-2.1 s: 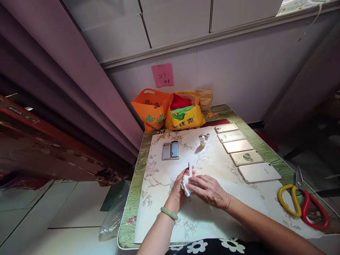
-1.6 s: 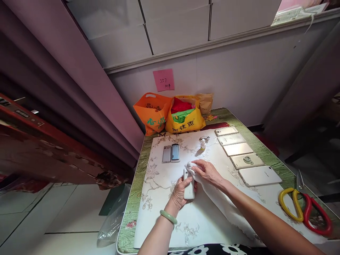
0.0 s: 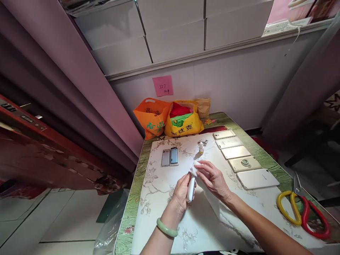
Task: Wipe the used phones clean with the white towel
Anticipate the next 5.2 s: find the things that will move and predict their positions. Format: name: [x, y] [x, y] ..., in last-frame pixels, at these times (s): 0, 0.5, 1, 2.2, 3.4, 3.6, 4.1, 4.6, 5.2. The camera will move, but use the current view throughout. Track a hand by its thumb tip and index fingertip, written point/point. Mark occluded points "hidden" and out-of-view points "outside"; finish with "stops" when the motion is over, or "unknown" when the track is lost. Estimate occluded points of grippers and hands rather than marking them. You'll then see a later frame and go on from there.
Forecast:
small white keypad phone: [191, 188] [193, 188] [191, 187] [191, 187] [188, 183] [184, 187] [189, 180] [186, 178] [183, 176]
white towel: [218, 205] [221, 202] [221, 202] [220, 203] [207, 199] [206, 207] [206, 207] [203, 209] [206, 215]
left hand: [192, 171]/[193, 179] [193, 173]/[197, 179] [198, 187]/[199, 179] [188, 175]/[189, 177] [188, 171]/[190, 177] [184, 170]/[186, 173] [183, 163]/[189, 166] unknown
right hand: [199, 174]/[194, 170] [204, 167]/[201, 162] [200, 172]/[197, 170] [203, 173]/[196, 160] [192, 170]/[185, 165] [192, 181]/[183, 174] [190, 172]/[188, 160] [194, 194]/[186, 192] [195, 187]/[188, 179]

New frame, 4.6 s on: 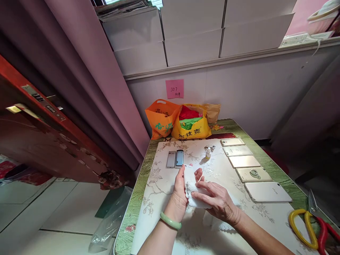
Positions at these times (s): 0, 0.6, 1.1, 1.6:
white towel: [210, 216] [214, 222] [216, 213] [215, 216]
right hand: [201, 199]/[192, 196] [202, 192]/[196, 183] [197, 172]/[194, 168] [195, 179]/[190, 174]

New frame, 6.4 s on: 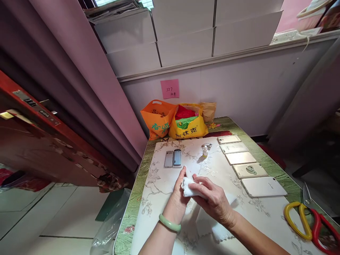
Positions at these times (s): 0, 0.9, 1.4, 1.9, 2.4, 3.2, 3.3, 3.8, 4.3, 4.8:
small white keypad phone: [188, 177] [195, 178] [194, 188] [190, 181] [189, 180] [196, 190] [197, 189] [195, 188] [187, 180] [188, 182]
white towel: [209, 221] [210, 223] [214, 208] [215, 208] [216, 206] [216, 214] [217, 211] [214, 211] [259, 235] [213, 214]
left hand: [188, 178]/[188, 170] [190, 172]/[191, 175] [198, 177]/[194, 170] [192, 177]/[190, 171] [188, 173]/[183, 170] [194, 178]/[196, 176] [195, 179]/[196, 176] [193, 179]/[195, 173] [183, 176]/[184, 172] [184, 178]/[185, 171]
right hand: [197, 194]/[191, 187] [200, 193]/[193, 184] [202, 171]/[199, 163] [204, 168]/[202, 163] [207, 169]/[206, 165] [200, 183]/[196, 177] [202, 177]/[199, 170] [202, 178]/[199, 170] [247, 207]/[238, 191] [201, 177]/[199, 171]

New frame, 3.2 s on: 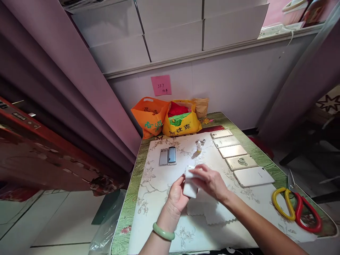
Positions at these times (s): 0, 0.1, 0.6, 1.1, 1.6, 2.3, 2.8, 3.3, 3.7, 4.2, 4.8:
small white keypad phone: [190, 186] [191, 184] [190, 184] [181, 177] [183, 179] [184, 181] [186, 183] [186, 179] [187, 178] [188, 184] [187, 180]
white towel: [210, 207] [211, 204] [208, 204] [248, 223] [207, 207] [215, 222] [214, 212] [213, 219] [214, 221] [215, 212] [216, 222]
left hand: [188, 175]/[190, 172] [189, 175]/[191, 172] [187, 175]/[189, 170] [178, 173]/[178, 169] [178, 175]/[180, 168] [182, 177]/[189, 175] [184, 178]/[186, 174] [180, 176]/[183, 173] [178, 175]/[186, 173] [184, 178]/[188, 174] [183, 177]/[186, 172]
right hand: [194, 179]/[190, 173] [196, 172]/[193, 166] [196, 173]/[193, 166] [238, 198]/[230, 183] [195, 173]/[193, 167] [189, 202]/[182, 198] [201, 173]/[201, 164] [191, 187]/[187, 179] [188, 196]/[184, 189] [203, 171]/[203, 163] [188, 198]/[183, 192]

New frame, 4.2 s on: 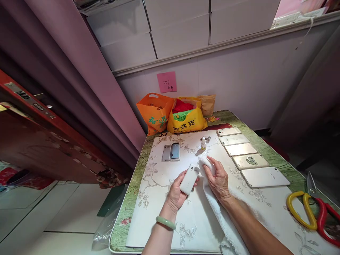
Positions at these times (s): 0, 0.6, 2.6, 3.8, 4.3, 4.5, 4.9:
white towel: [217, 210] [217, 221] [209, 218] [215, 223] [217, 223] [216, 215] [216, 232]
left hand: [185, 173]/[190, 170] [184, 172]/[188, 167] [180, 172]/[183, 167] [183, 173]/[187, 169] [184, 173]/[190, 168] [184, 173]/[187, 169] [181, 171]/[187, 166]
right hand: [205, 166]/[206, 158] [189, 193]/[183, 187] [192, 174]/[192, 173] [186, 181]/[183, 174] [191, 188]/[187, 182] [188, 176]/[185, 170] [190, 196]/[186, 189]

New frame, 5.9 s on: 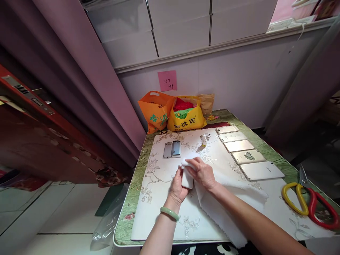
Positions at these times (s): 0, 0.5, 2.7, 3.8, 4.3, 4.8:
white towel: [219, 208] [213, 208] [221, 212] [226, 199] [222, 200] [220, 201]
left hand: [182, 166]/[187, 164] [181, 166]/[184, 164] [183, 166]/[195, 167] [184, 167]/[192, 166] [185, 167]/[191, 164] [190, 169]/[192, 169]
right hand: [188, 167]/[186, 162] [192, 164]/[191, 165] [196, 189]/[190, 183] [191, 186]/[186, 181] [207, 153]/[206, 151] [192, 165]/[189, 159]

